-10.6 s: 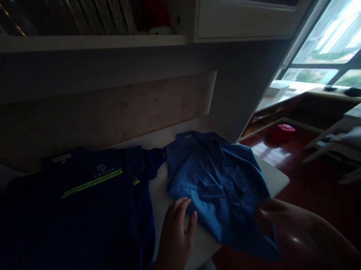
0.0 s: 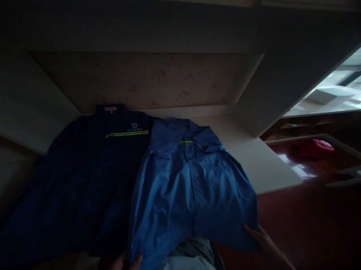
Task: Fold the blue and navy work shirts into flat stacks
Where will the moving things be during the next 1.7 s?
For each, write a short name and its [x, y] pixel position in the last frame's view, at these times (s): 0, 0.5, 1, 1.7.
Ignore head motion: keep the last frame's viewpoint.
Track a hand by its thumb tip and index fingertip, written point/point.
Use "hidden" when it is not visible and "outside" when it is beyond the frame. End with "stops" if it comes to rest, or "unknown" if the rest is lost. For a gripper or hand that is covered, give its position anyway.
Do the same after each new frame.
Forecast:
blue work shirt with reflective stripe: [192, 187] [200, 180] [213, 167] [206, 147]

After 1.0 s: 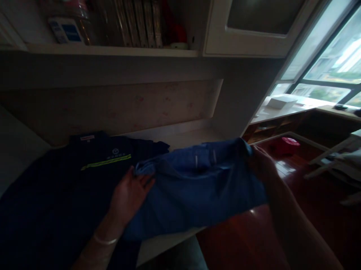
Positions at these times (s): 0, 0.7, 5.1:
navy work shirt with reflective stripe and chest logos: [71, 206] [71, 206] [167, 202]
blue work shirt with reflective stripe: [195, 187] [192, 157] [207, 140]
left hand: [132, 172]/[147, 174] [178, 150]/[174, 144] [76, 179]/[76, 178]

